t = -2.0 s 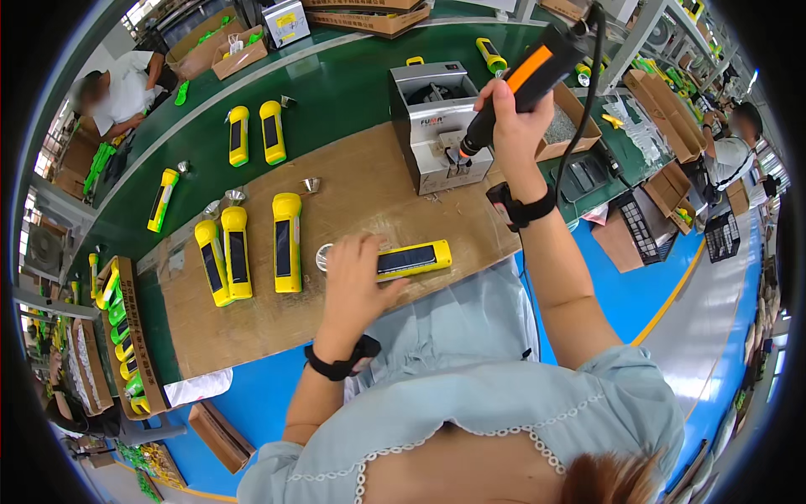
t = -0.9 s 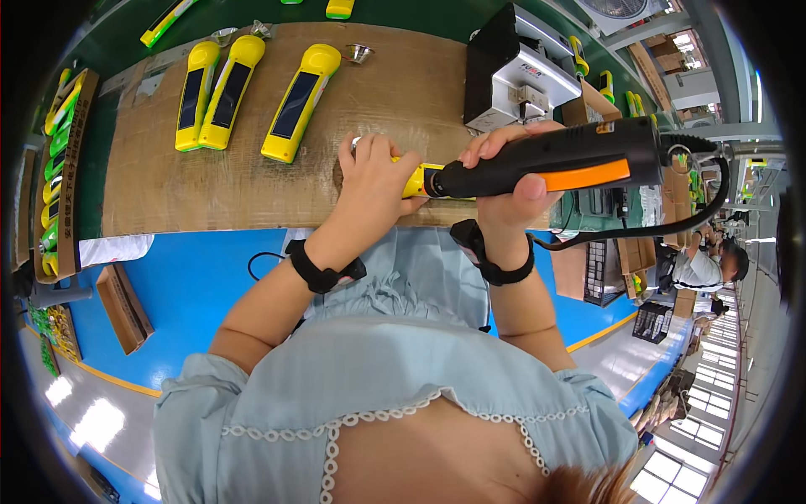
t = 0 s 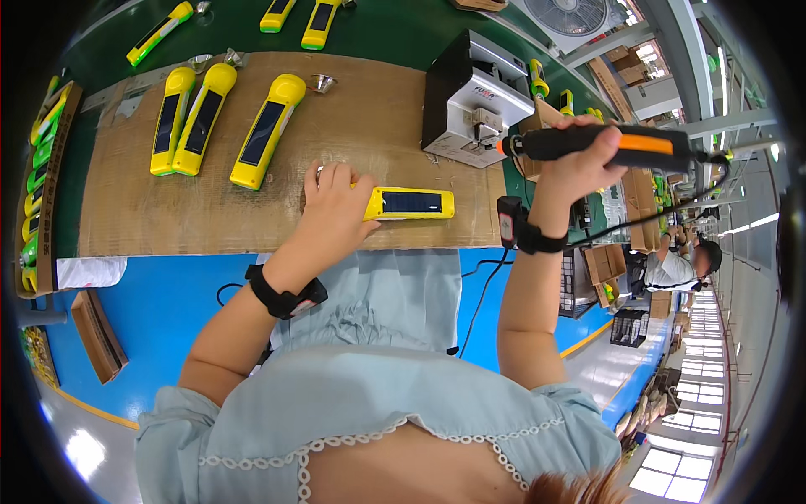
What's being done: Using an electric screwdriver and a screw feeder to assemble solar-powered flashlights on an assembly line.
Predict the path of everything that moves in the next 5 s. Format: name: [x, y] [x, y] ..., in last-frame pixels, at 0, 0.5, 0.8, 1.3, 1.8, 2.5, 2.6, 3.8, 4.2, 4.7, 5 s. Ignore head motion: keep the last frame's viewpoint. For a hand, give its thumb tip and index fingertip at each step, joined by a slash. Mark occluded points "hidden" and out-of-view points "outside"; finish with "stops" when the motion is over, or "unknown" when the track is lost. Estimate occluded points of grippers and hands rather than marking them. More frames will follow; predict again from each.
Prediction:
black and orange electric screwdriver: [602, 145] [574, 110] [541, 150] [506, 138] [478, 118] [546, 174] [558, 177] [574, 201] [565, 198] [610, 130] [585, 104]
yellow and green solar flashlight: [393, 203] [398, 204] [395, 205] [387, 205] [387, 201] [391, 229] [390, 229] [444, 31] stops
yellow and green solar flashlight: [320, 21] [320, 21] [320, 21] [320, 21] [320, 21] [320, 21] [320, 21] outside [376, 148] [353, 172] [371, 221]
yellow and green solar flashlight: [277, 13] [277, 13] [277, 13] [277, 13] [277, 13] [277, 13] [277, 13] outside [349, 117] [333, 133] [333, 133]
left hand: [373, 222]/[375, 186] [354, 222]/[371, 184] [353, 219]/[372, 182] [354, 221]/[373, 181] [355, 221]/[370, 178] [339, 257]/[347, 219] [333, 256]/[340, 218] [372, 11]/[333, 3] [373, 180]/[340, 160] [350, 223]/[370, 179] [377, 261]/[390, 210]
right hand: [615, 129]/[613, 124] [571, 88]/[572, 93] [541, 144]/[529, 115] [480, 134]/[490, 107] [434, 122]/[444, 108] [502, 206]/[506, 146] [516, 209]/[519, 149] [563, 204]/[565, 182] [548, 199]/[556, 176] [592, 113]/[599, 114] [566, 87]/[574, 94]

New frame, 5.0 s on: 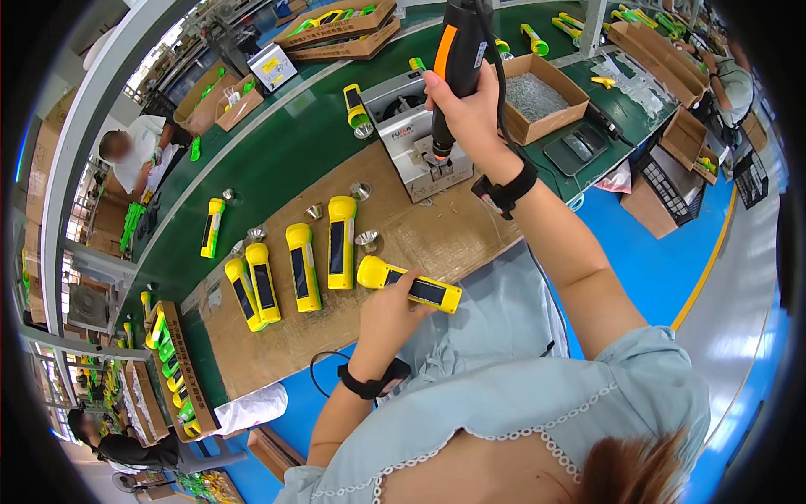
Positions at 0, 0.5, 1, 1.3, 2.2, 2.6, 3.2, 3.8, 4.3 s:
black and orange electric screwdriver: [456, 66] [440, 87] [500, 169] [493, 170] [492, 143] [437, 80] [491, 145] [466, 139] [451, 150]
yellow and green solar flashlight: [408, 285] [410, 262] [412, 262] [412, 262] [415, 261] [406, 265] [423, 261] stops
left hand: [430, 311]/[416, 269] [442, 261]/[416, 246] [444, 258]/[418, 243] [445, 261]/[419, 245] [449, 260]/[422, 243] [455, 255]/[439, 234] [469, 252]/[454, 231] [463, 251]/[447, 231] [465, 249]/[447, 228]
right hand: [424, 76]/[443, 68] [415, 101]/[426, 95] [480, 186]/[475, 152] [470, 188]/[472, 156] [469, 152]/[473, 126] [411, 78]/[425, 74] [478, 142]/[471, 115] [438, 162]/[444, 140] [427, 176]/[433, 155]

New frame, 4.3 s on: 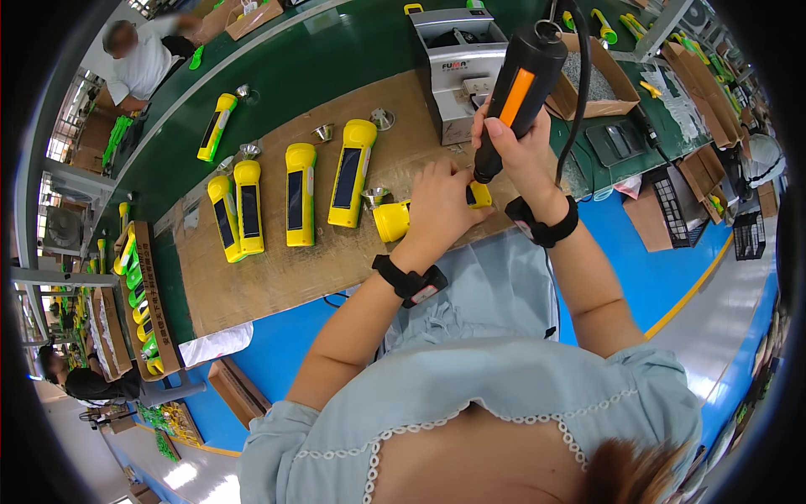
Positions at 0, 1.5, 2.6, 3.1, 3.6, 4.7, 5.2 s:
black and orange electric screwdriver: [516, 98] [473, 144] [554, 25] [520, 54] [444, 111] [604, 112] [600, 91]
yellow and green solar flashlight: [432, 209] [391, 223] [400, 215] [394, 222] [382, 228] [383, 141] [389, 23]
yellow and green solar flashlight: [350, 173] [350, 173] [350, 173] [350, 173] [350, 173] [350, 173] [330, 158]
left hand: [486, 208]/[472, 181] [428, 229]/[412, 198] [411, 238]/[402, 201] [402, 241]/[398, 200] [397, 242]/[399, 199] [413, 184]/[380, 165] [359, 172]/[333, 156]
right hand: [483, 118]/[490, 98] [440, 180]/[440, 128] [525, 7]/[542, 5] [502, 33]/[498, 34] [411, 127]/[414, 102] [596, 138]/[561, 81] [574, 96]/[569, 70]

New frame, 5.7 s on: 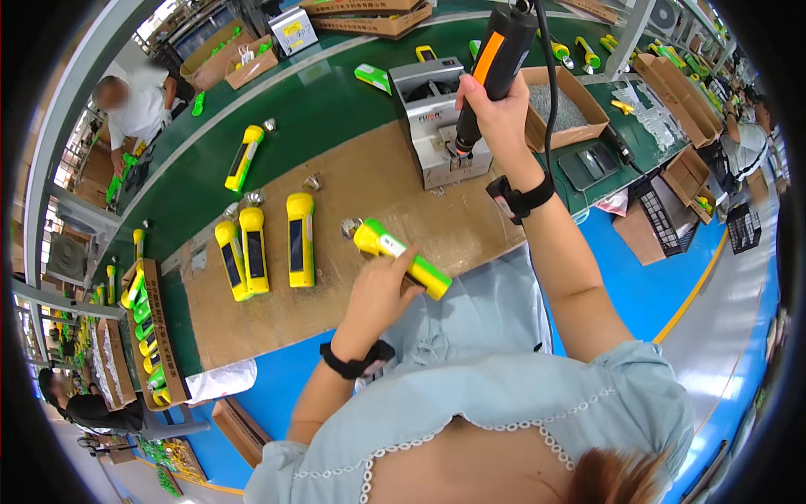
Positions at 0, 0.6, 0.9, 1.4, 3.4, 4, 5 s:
black and orange electric screwdriver: [492, 73] [528, 161] [515, 160] [497, 164] [480, 145] [501, 137] [467, 165]
left hand: [416, 289]/[414, 249] [417, 218]/[408, 221] [418, 218]/[410, 220] [419, 218]/[413, 222] [459, 247]/[448, 223] [459, 245]/[450, 220] [416, 258]/[401, 232]
right hand: [458, 82]/[475, 71] [501, 191]/[494, 144] [487, 186]/[488, 150] [465, 194]/[469, 166] [455, 165]/[456, 148] [476, 137]/[483, 131] [445, 174]/[433, 142]

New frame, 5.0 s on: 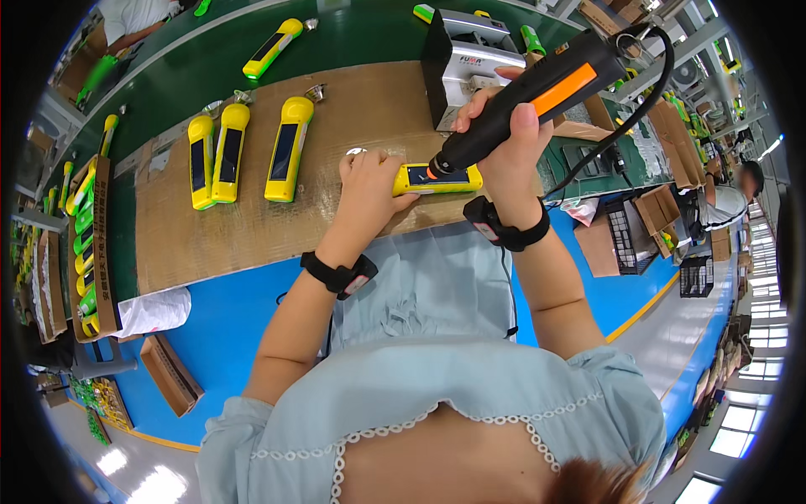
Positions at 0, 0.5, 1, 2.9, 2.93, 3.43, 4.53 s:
black and orange electric screwdriver: [535, 101] [508, 102] [497, 93] [558, 57] [555, 54] [543, 77] hidden
left hand: [413, 196]/[405, 164] [414, 195]/[408, 164] [414, 196]/[406, 162] [396, 210]/[406, 171] [394, 207]/[405, 169] [385, 209]/[398, 170] [383, 212]/[397, 168]
right hand: [520, 98]/[501, 73] [481, 101]/[474, 87] [467, 95]/[460, 84] [544, 46]/[544, 50] [541, 43]/[540, 48] [528, 79]/[520, 66] unknown

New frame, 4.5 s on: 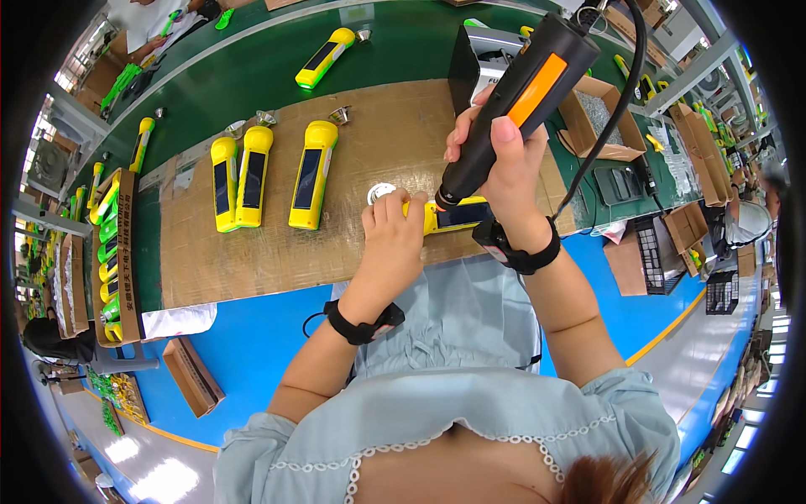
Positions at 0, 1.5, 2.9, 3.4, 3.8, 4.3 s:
black and orange electric screwdriver: hidden [526, 105] [614, 106] [592, 61] [606, 132] [582, 137]
yellow and green solar flashlight: [445, 215] [462, 196] [435, 34] stops
yellow and green solar flashlight: [311, 175] [311, 175] [353, 208] [434, 202] [439, 189] [440, 190]
left hand: [409, 240]/[423, 195] [425, 231]/[417, 199] [366, 233]/[349, 187] [436, 223]/[424, 191] [431, 213]/[431, 182] [434, 215]/[432, 183]

